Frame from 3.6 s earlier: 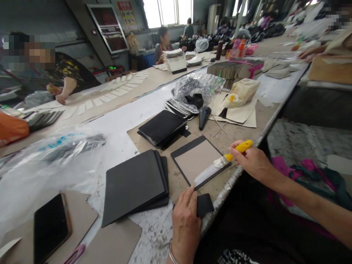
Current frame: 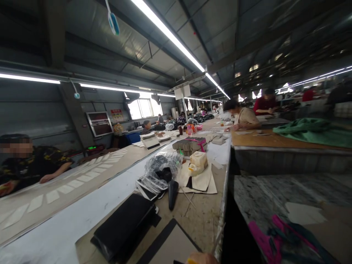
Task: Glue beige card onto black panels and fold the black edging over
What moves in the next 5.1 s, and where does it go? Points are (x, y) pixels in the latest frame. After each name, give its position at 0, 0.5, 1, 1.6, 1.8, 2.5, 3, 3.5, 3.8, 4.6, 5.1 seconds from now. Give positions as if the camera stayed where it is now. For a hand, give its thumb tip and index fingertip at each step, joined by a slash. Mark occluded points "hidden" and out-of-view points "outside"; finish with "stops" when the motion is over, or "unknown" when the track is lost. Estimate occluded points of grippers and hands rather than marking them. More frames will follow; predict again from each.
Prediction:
yellow-handled glue brush: hidden hidden outside (204, 247) (202, 246) stops
black panel with beige card: (172, 248) (172, 248) outside outside (171, 262) (171, 263) (171, 263) (171, 263) outside stops

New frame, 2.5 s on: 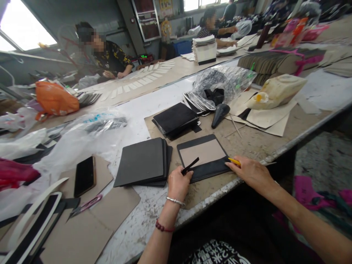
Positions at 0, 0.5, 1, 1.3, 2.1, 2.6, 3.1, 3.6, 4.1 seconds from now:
yellow-handled glue brush: (237, 163) (236, 162) (234, 163) (234, 163) (235, 163) (235, 162) (235, 163) (237, 172) (261, 180)
black fabric strip: (190, 166) (189, 164) (188, 163) (188, 163) (205, 186) (205, 187) (208, 190) stops
left hand: (191, 172)/(189, 175) (191, 172)/(188, 175) (190, 172)/(188, 175) (191, 172)/(188, 175) (187, 194)/(200, 174) stops
right hand: (228, 163)/(234, 165) (228, 164)/(234, 165) (227, 164)/(233, 166) (228, 164)/(232, 165) (228, 164)/(232, 165) (229, 162)/(232, 165) (228, 163)/(232, 165) (225, 167)/(219, 163) (245, 172)/(230, 164)

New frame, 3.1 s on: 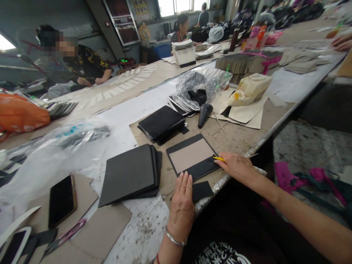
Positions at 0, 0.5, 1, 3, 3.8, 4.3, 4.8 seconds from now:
yellow-handled glue brush: (223, 160) (225, 168) (247, 172) (244, 148) (220, 153) (192, 114) (185, 127)
black panel with beige card: (193, 158) (193, 157) (193, 158) (195, 150) (179, 142) (160, 107) (154, 117)
black fabric strip: (201, 191) (202, 191) (202, 192) (165, 175) (171, 193) (182, 179) (189, 170)
left hand: (181, 199)/(191, 177) (181, 198)/(192, 177) (180, 198)/(191, 177) (174, 173)/(174, 172) (162, 159)/(168, 168) unknown
right hand: (217, 160)/(221, 162) (214, 166)/(208, 162) (233, 167)/(219, 161) (221, 152)/(232, 157) (201, 143)/(214, 150) (174, 104)/(188, 108) (176, 127)/(184, 134)

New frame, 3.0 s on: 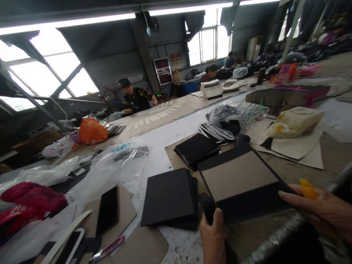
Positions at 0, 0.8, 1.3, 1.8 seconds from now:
yellow-handled glue brush: (309, 192) (277, 193) (234, 145) (226, 157)
black panel with beige card: (242, 183) (226, 173) (200, 136) (194, 143)
black fabric strip: (207, 207) (222, 230) (227, 216) (231, 207)
left hand: (220, 206)/(215, 205) (209, 187)/(212, 199) unknown
right hand: (276, 192)/(292, 202) (251, 177)/(265, 188) (215, 134)/(228, 139) (217, 156)/(225, 164)

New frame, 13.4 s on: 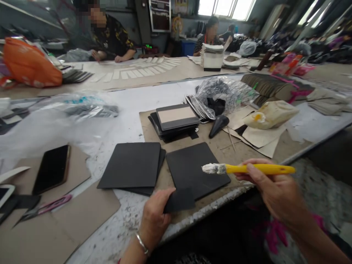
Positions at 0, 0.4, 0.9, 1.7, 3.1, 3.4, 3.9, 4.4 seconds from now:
yellow-handled glue brush: (249, 169) (205, 164) (192, 163) (210, 189) (232, 148) (237, 156) (253, 178) (253, 177)
black fabric strip: (179, 200) (190, 220) (188, 216) (187, 220) (187, 216) (185, 219) (184, 219) (188, 219)
left hand: (163, 205)/(176, 192) (171, 215)/(185, 200) (174, 208)/(184, 200) (179, 206)/(183, 201) (179, 207)/(184, 200) (179, 207)/(184, 200) (180, 207)/(186, 202) (180, 208)/(185, 203)
right hand: (249, 166)/(243, 163) (200, 163)/(201, 160) (190, 163)/(191, 162) (207, 187)/(206, 187) (231, 148)/(228, 147) (235, 157)/(232, 156) (252, 178)/(247, 177) (251, 175)/(248, 175)

